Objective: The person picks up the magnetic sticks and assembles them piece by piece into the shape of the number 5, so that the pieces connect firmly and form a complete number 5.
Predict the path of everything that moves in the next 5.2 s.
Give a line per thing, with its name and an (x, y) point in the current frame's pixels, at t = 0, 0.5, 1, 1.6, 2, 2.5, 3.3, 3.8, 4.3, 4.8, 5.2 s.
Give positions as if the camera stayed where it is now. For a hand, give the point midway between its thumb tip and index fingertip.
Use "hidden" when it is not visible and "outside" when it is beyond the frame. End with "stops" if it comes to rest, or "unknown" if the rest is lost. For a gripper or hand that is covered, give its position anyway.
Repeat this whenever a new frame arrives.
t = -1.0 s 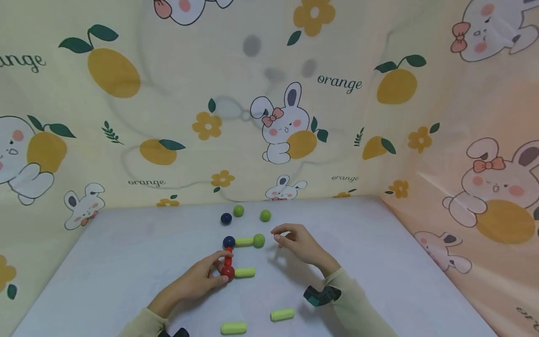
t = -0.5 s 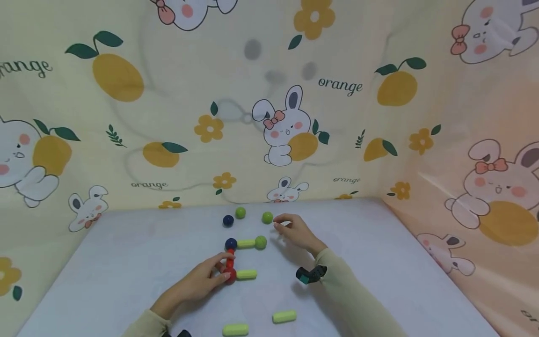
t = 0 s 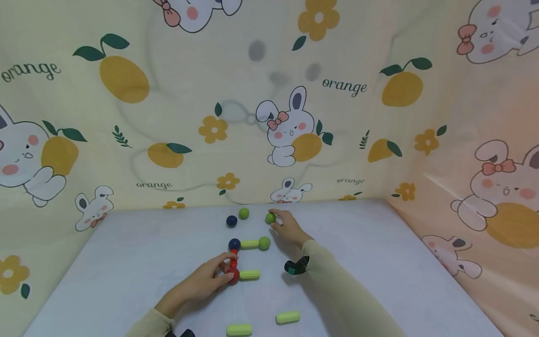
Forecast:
green magnetic ball: (270, 218) (274, 224) (278, 229) (282, 239) (282, 244) (279, 262) (270, 272) stops
right hand: (276, 217) (278, 222) (283, 229) (286, 239) (286, 244) (284, 262) (274, 272) stops

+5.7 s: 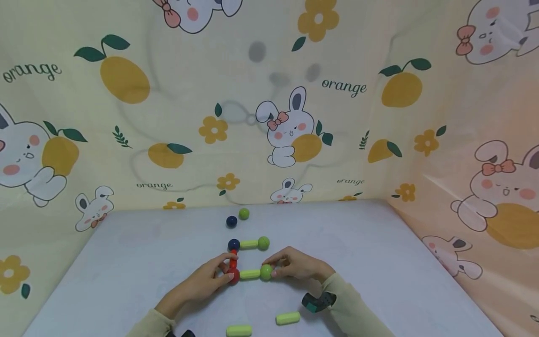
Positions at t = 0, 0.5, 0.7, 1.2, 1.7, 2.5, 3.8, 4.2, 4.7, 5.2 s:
light green magnetic stick: (287, 318) (287, 318) (287, 318) (287, 318) (287, 318) (287, 318) (286, 317) (279, 302) (273, 292) (270, 292)
right hand: (272, 270) (272, 271) (272, 271) (271, 271) (273, 263) (290, 266) (286, 317) (281, 303) (277, 293) (274, 292)

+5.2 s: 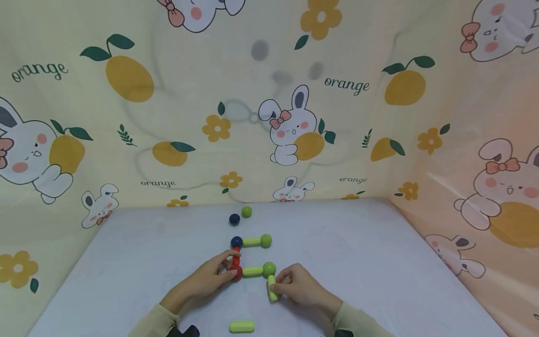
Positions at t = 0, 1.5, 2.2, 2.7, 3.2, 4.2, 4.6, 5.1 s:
left hand: (245, 263) (245, 263) (245, 263) (245, 263) (243, 263) (232, 229) (235, 217) (239, 223)
right hand: (276, 289) (276, 258) (273, 266) stops

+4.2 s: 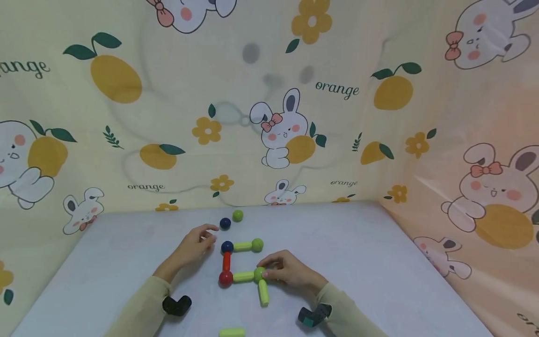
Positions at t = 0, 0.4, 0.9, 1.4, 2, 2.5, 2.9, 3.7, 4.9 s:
dark blue magnetic ball: (225, 224) (225, 224) (221, 228) (211, 229) (206, 232) (210, 237) (222, 244) (244, 267) (264, 309)
left hand: (222, 233) (226, 221) (230, 227) (220, 229) (215, 230) (219, 235) (231, 242) (253, 267) (275, 310)

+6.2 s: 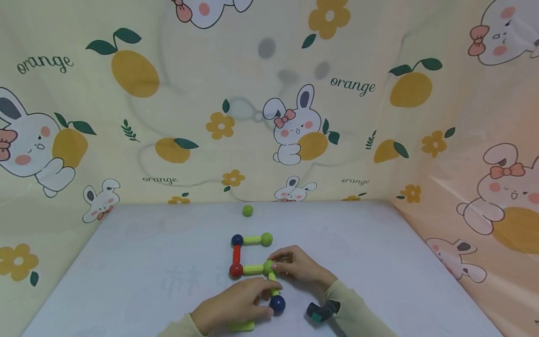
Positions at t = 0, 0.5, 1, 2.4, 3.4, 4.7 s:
light green magnetic stick: (242, 326) (242, 326) (242, 326) (243, 323) (253, 307) (255, 306)
left hand: (284, 301) (283, 299) (281, 298) (246, 324) (258, 310) (262, 308)

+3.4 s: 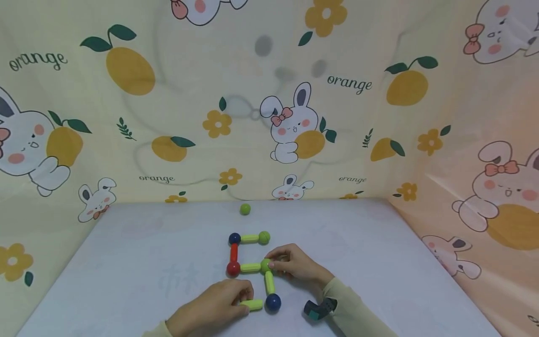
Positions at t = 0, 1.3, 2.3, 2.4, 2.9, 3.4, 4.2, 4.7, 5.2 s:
left hand: (256, 307) (259, 306) (250, 271) (247, 259) (241, 228) (240, 219) (245, 212) (253, 207) (248, 215)

